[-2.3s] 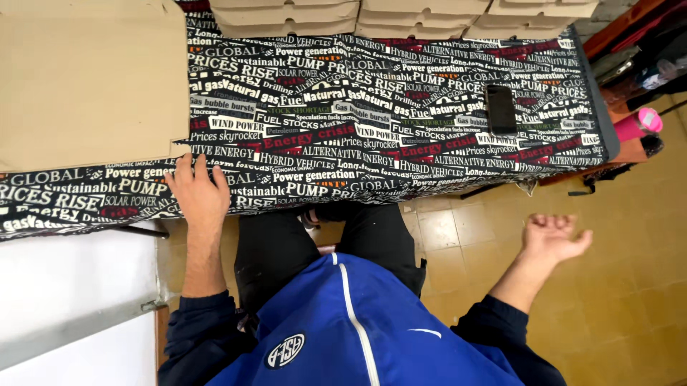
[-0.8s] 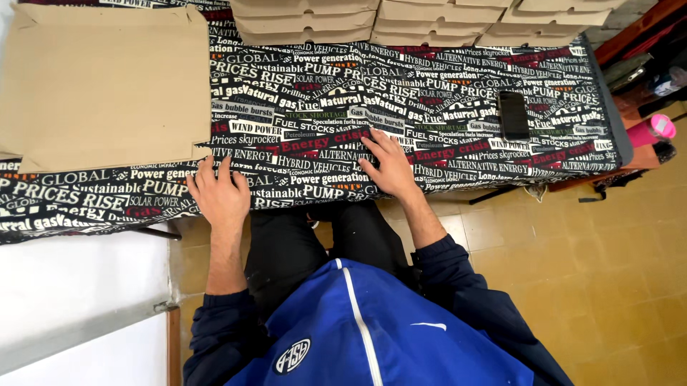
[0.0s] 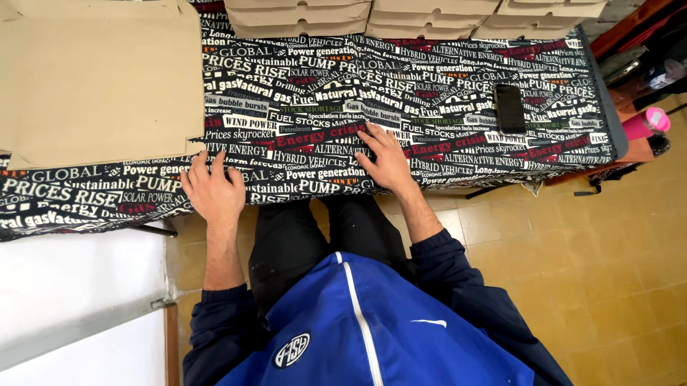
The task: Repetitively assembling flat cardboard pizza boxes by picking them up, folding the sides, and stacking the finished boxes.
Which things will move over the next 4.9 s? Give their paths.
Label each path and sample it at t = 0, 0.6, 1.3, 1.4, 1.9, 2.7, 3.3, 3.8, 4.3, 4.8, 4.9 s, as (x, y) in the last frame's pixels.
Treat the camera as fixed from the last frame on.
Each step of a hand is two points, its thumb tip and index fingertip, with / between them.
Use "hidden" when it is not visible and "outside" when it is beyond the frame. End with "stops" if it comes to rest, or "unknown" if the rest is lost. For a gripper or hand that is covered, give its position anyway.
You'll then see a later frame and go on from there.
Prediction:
brown cardboard pizza box: hidden hidden hidden hidden outside (281, 0) (340, 147) (366, 141) (383, 138) (398, 136) (400, 136)
left hand: (229, 167)/(221, 152) (228, 167)/(221, 154) (251, 111)/(242, 98) (241, 70)/(233, 61) outside (211, 19)/(213, 21) (253, 181)/(251, 173) (287, 176)/(275, 168) (308, 176)/(301, 165) (341, 184)/(325, 165) (349, 185)/(334, 167)
right hand: (356, 154)/(357, 132) (358, 152)/(359, 132) (368, 151)/(368, 141) (371, 150)/(369, 141) (373, 151)/(372, 143) (372, 151)/(371, 145) (519, 158)/(497, 138) (403, 227)/(435, 178) (416, 222)/(429, 189) (427, 216)/(445, 185) (428, 217)/(443, 185)

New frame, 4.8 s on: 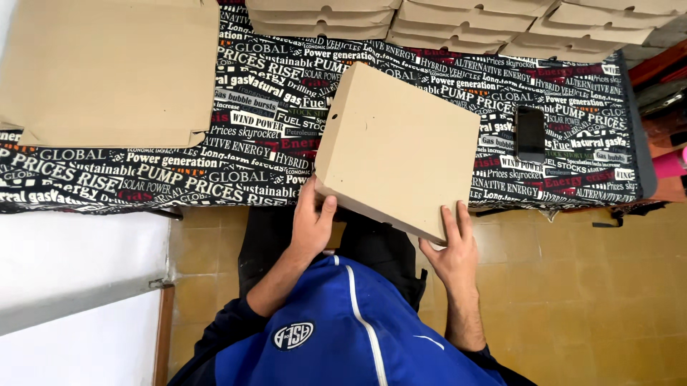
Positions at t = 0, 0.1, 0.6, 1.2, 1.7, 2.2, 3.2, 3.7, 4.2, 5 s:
brown cardboard pizza box: (399, 150) (402, 149) (413, 140) (397, 120) (324, 128) (375, 130) (370, 128) (368, 128) (376, 125) (381, 123)
left hand: (333, 194)/(321, 171) (341, 196)/(329, 175) (345, 189)/(340, 180) (229, 182)/(224, 181) (210, 183)/(206, 174) (295, 158)/(297, 137) (291, 160)/(289, 147) (282, 147)/(277, 137) (295, 145)/(286, 136) (306, 143)/(298, 138)
right hand: (422, 235)/(443, 206) (423, 236)/(442, 205) (441, 227)/(466, 206) (534, 219)/(522, 194) (420, 203)/(405, 202) (425, 212)/(427, 200) (401, 216)/(424, 196) (401, 213)/(405, 213) (402, 208)/(406, 210) (402, 201)/(410, 200)

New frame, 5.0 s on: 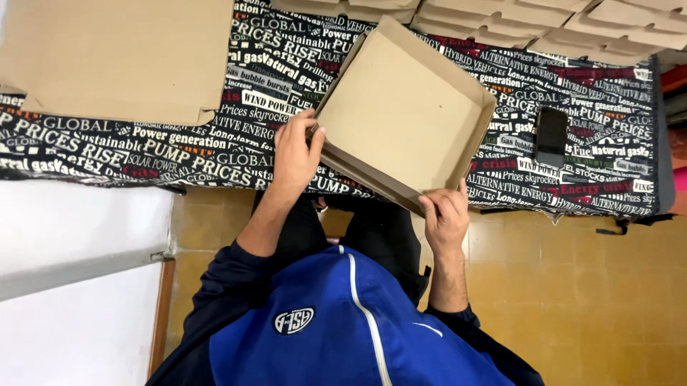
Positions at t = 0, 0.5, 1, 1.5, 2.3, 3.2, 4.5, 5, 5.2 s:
brown cardboard pizza box: (404, 113) (399, 115) (395, 118) (392, 116) (344, 109) (385, 113) (408, 119) stops
left hand: (322, 128)/(314, 122) (306, 136)/(309, 122) (301, 147)/(303, 127) (291, 136)/(296, 126) (326, 173)/(309, 157) (309, 168)/(310, 151) (342, 184)/(326, 158) (314, 173)/(322, 162) (309, 162)/(321, 157)
right hand: (418, 196)/(425, 195) (412, 201)/(414, 202) (403, 212)/(410, 206) (402, 211)/(404, 206) (363, 226)/(378, 191) (391, 194)/(404, 183) (388, 189)/(395, 185) (386, 196)/(395, 184) (389, 200)/(390, 199)

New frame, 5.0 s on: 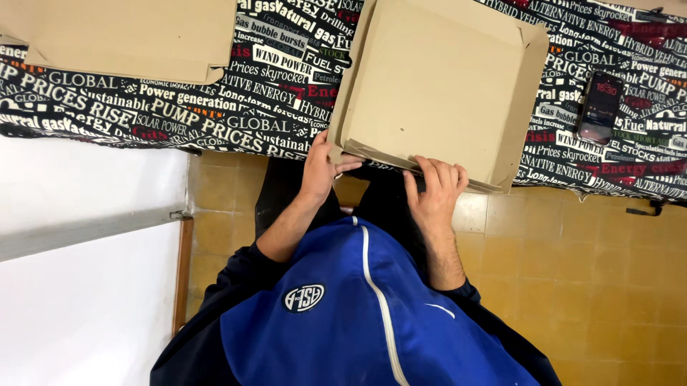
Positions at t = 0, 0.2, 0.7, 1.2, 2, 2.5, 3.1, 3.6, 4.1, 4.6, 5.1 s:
brown cardboard pizza box: (438, 91) (438, 89) (389, 106) (352, 100) (134, 34) (125, 31) outside stops
brown cardboard pizza box: hidden hidden hidden hidden hidden hidden hidden hidden hidden (366, 13) (384, 87)
left hand: (329, 142)/(339, 130) (324, 131)/(337, 125) (316, 127)/(316, 125) (289, 129)/(291, 125) (63, 52)/(56, 38) (123, 68)/(111, 61) (219, 56)/(180, 35) unknown
right hand: (405, 171)/(416, 158) (408, 175)/(409, 174) (391, 209)/(402, 195) (429, 192)/(448, 174) (428, 193)/(440, 175) (429, 192)/(438, 176) (455, 177)/(466, 162) (461, 168)/(479, 145) (463, 164)/(479, 142) (457, 158)/(486, 144) (423, 181)/(443, 163)

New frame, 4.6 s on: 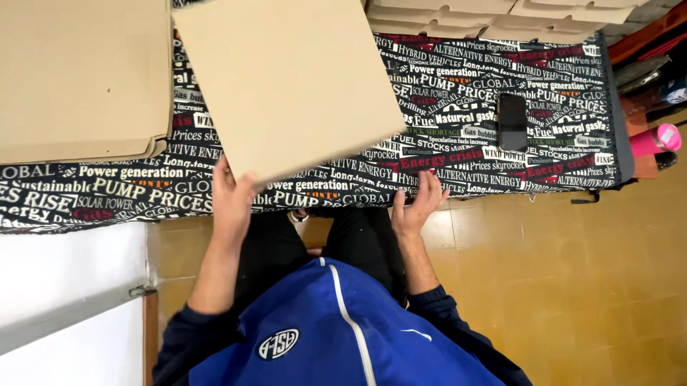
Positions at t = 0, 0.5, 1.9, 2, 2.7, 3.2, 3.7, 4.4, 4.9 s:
brown cardboard pizza box: (288, 80) (316, 139) (321, 145) (307, 147) (298, 142) (358, 121) (365, 129) stops
left hand: (251, 171)/(225, 151) (228, 207)/(234, 183) (130, 250)/(110, 210) (106, 259)/(81, 218) (149, 191)/(142, 161) (273, 132)/(276, 100) (275, 140)/(277, 122) (280, 168)/(274, 146) (281, 168)/(269, 148)
right hand: (398, 190)/(419, 174) (371, 217)/(383, 198) (475, 205)/(474, 194) (469, 201)/(464, 190) (407, 219)/(414, 200) (418, 215)/(414, 199) (405, 213)/(415, 200) (409, 215)/(424, 198) (409, 212)/(422, 196)

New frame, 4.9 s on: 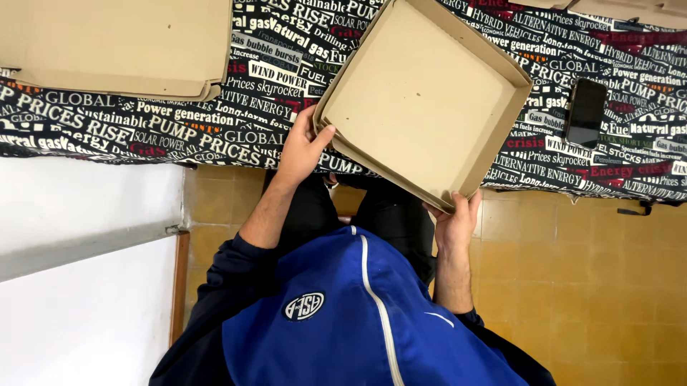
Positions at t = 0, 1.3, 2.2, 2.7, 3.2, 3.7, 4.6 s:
brown cardboard pizza box: (424, 102) (397, 140) (421, 117) (423, 117) (391, 154) (376, 157) (368, 164)
left hand: (331, 127)/(321, 105) (298, 93)/(292, 79) (294, 105)/(298, 90) (293, 104)/(302, 94) (302, 104)/(310, 92) (288, 82)/(289, 69) (279, 75)/(284, 61)
right hand: (455, 192)/(472, 178) (423, 203)/(432, 196) (463, 175)/(475, 168) (467, 177)/(479, 169) (455, 176)/(460, 165) (446, 168)/(438, 162) (431, 177)/(429, 173)

